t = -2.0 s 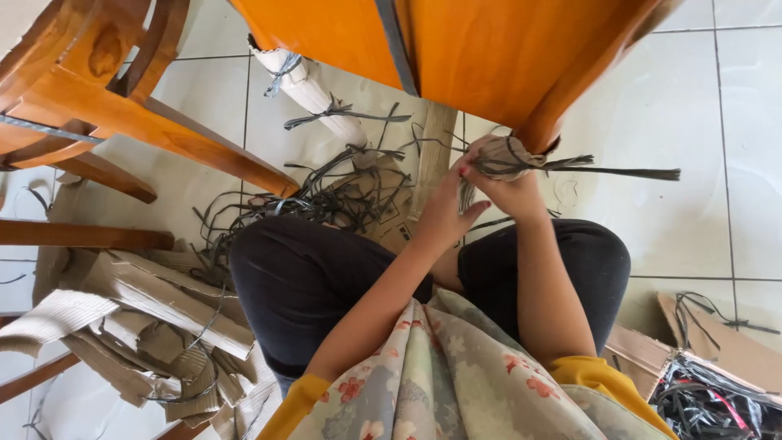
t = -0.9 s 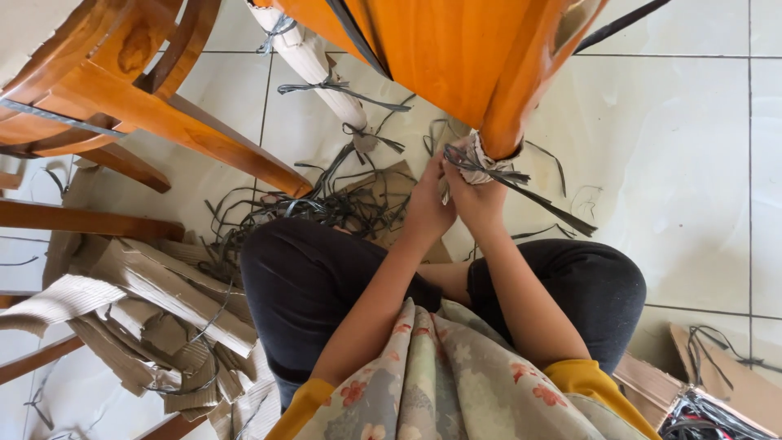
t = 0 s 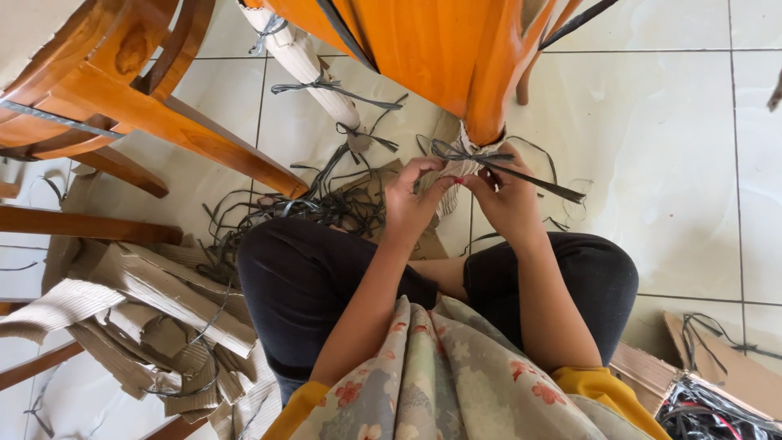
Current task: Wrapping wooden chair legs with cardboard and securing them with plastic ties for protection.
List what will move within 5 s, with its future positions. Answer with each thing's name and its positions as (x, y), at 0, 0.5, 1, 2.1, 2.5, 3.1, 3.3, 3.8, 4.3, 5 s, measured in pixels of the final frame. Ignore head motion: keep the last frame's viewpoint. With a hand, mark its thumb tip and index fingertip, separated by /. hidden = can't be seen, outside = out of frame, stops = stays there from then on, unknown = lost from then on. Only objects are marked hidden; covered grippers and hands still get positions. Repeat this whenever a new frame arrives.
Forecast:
black plastic tie: hidden (457, 184) (453, 176) (464, 179) (465, 177) (464, 180) (461, 178) (435, 169) (455, 179) (466, 198)
left hand: (455, 175)/(441, 166) (439, 182)/(432, 178) (444, 146)/(446, 143) (467, 177)/(460, 142) (465, 175)/(456, 144) (467, 178)/(452, 141) (464, 176)/(451, 146) (399, 163)/(418, 159) (459, 180)/(467, 201) (500, 215)/(501, 210)
right hand: (462, 174)/(476, 170) (461, 172)/(462, 163) (462, 173)/(477, 155) (463, 176)/(491, 150) (508, 154)/(506, 134) (465, 182)/(486, 185) (454, 172)/(479, 173) (449, 169)/(476, 169) (456, 173)/(479, 169) (464, 195)/(464, 202)

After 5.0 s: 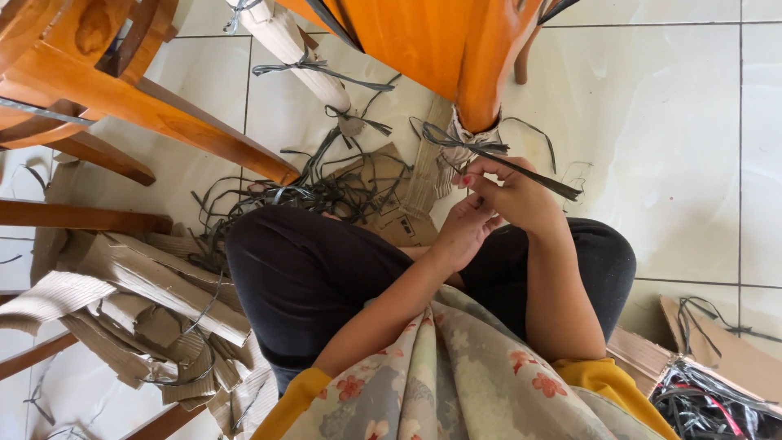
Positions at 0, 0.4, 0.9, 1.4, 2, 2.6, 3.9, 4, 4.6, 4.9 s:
black plastic tie: (466, 183) (462, 179) (458, 177) (449, 165) (452, 169) (437, 178) (450, 162) (449, 166) (466, 167) (468, 172)
left hand: (500, 200)/(501, 195) (448, 180)/(451, 172) (458, 170)/(456, 181) (434, 161)/(442, 168) (445, 170)/(446, 166) (396, 194)/(400, 204) (419, 163)/(429, 167) (450, 177)/(441, 163) (454, 165)/(452, 163) (456, 165)/(455, 164)
right hand: (464, 181)/(463, 188) (466, 186)/(462, 182) (465, 180)/(468, 173) (463, 168)/(464, 173) (452, 173)/(457, 177) (450, 191)/(455, 187) (469, 159)/(478, 167) (473, 160)/(480, 168) (487, 182)/(490, 188) (473, 201)/(472, 204)

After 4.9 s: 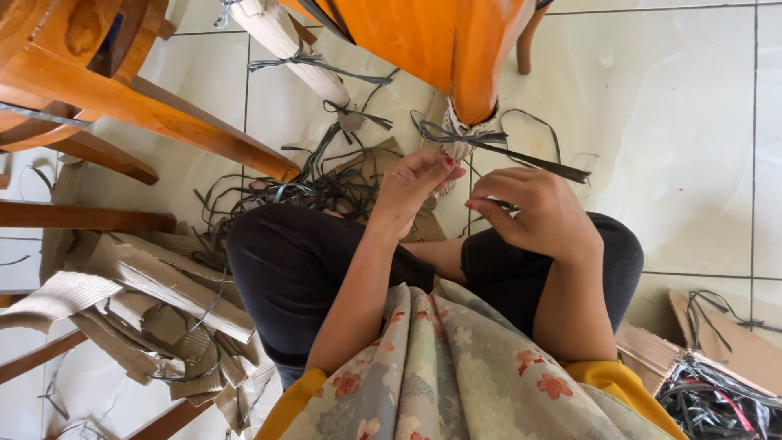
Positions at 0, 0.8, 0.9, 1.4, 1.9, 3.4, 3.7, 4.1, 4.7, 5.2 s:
black plastic tie: (467, 169) (440, 173) (444, 177) (453, 176) (453, 164) (449, 170) (448, 166) (450, 164) (446, 162) (453, 159)
left hand: (455, 161)/(454, 160) (445, 166)/(453, 161) (445, 166)/(452, 160) (459, 171)/(457, 162) (451, 172)/(446, 161) (446, 170)/(441, 157) (447, 169)/(443, 161) (441, 170)/(439, 168) (423, 150)/(424, 155) (418, 146)/(421, 152)
right hand: (472, 198)/(471, 202) (470, 187)/(451, 170) (456, 185)/(447, 170) (471, 179)/(466, 181) (461, 163)/(463, 160) (462, 174)/(450, 159) (452, 177)/(448, 163) (461, 170)/(459, 166) (467, 167)/(471, 174) (494, 139)/(508, 154)

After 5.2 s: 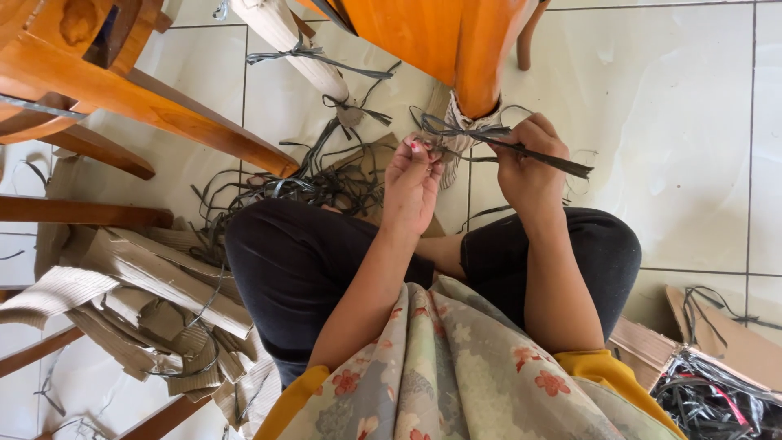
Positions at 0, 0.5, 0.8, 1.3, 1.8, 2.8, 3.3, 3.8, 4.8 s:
black plastic tie: hidden hidden hidden (382, 193) (397, 197) (449, 220) (459, 222) (484, 205) (508, 134)
left hand: (419, 140)/(422, 146) (410, 199)/(403, 177) (415, 243)/(409, 231) (435, 277)/(427, 271) (432, 263)/(428, 254) (406, 194)/(421, 192) (453, 211)/(461, 215) (460, 219)/(460, 208) (413, 156)/(418, 155)
right hand: (495, 133)/(509, 149) (462, 218)/(463, 201) (425, 222)/(425, 218) (395, 202)/(387, 189) (394, 202)/(399, 199) (478, 243)/(478, 244) (461, 207)/(456, 202) (515, 204)/(503, 203) (532, 146)/(538, 156)

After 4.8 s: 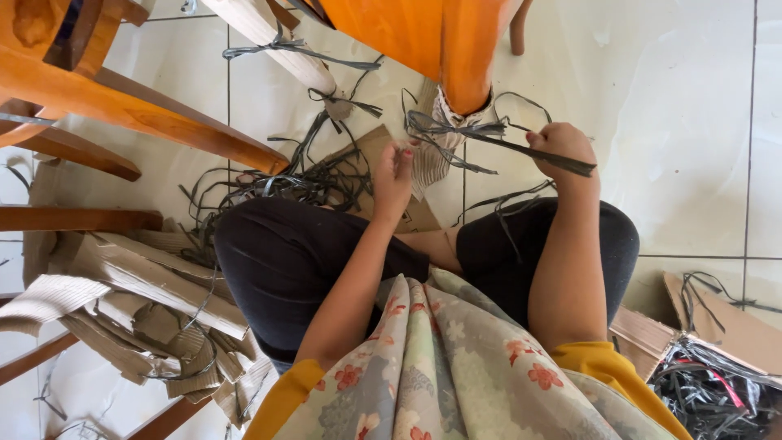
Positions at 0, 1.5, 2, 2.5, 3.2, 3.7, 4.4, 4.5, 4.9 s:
black plastic tie: (503, 126) (431, 168) (425, 141) (417, 143) (446, 156) (446, 157) (440, 160) (440, 158) (449, 162)
left hand: (406, 152)/(412, 150) (419, 167)/(414, 160) (423, 138)/(420, 136) (424, 136)/(421, 131) (445, 150)/(434, 122) (445, 147)/(428, 142) (446, 155)/(433, 141) (448, 155)/(434, 138) (444, 157)/(434, 133)
right hand: (528, 138)/(534, 148) (440, 163)/(449, 136) (456, 144)/(461, 121) (447, 154)/(455, 139) (461, 138)/(463, 133) (480, 139)/(476, 141) (457, 152)/(448, 142) (455, 148)/(450, 140) (455, 145)/(451, 125)

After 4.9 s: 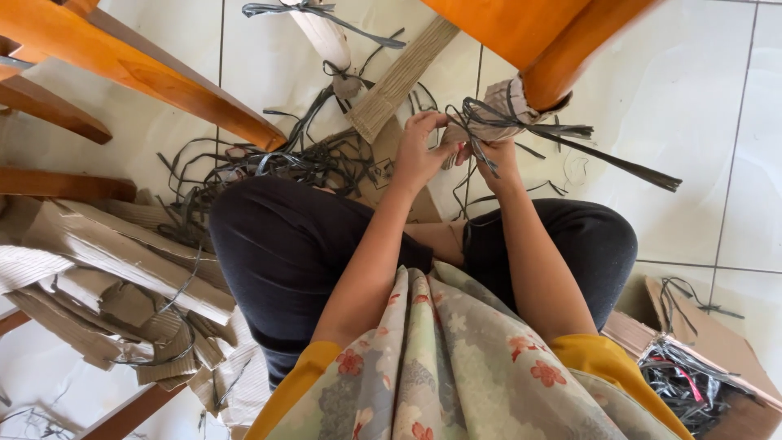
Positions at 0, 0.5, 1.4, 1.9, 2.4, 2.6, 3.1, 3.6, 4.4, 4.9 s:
black plastic tie: (462, 153) (444, 134) (470, 154) (484, 159) (475, 173) (472, 169) (464, 173) (460, 159) (466, 157) (467, 164)
left hand: (459, 148)/(451, 121) (429, 144)/(438, 137) (471, 157)/(478, 155) (486, 145)/(490, 143) (482, 157)/(481, 150) (475, 160)/(469, 149) (477, 164)/(465, 148) (466, 168)/(463, 163) (470, 175)/(461, 154) (469, 174)/(460, 155)
right hand: (468, 136)/(467, 114) (472, 134)/(467, 121) (476, 143)/(478, 139) (494, 171)/(492, 172) (491, 171)/(487, 139) (488, 167)/(482, 161) (468, 168)/(473, 168) (458, 153)/(460, 147) (469, 153)/(472, 147) (463, 153)/(472, 159)

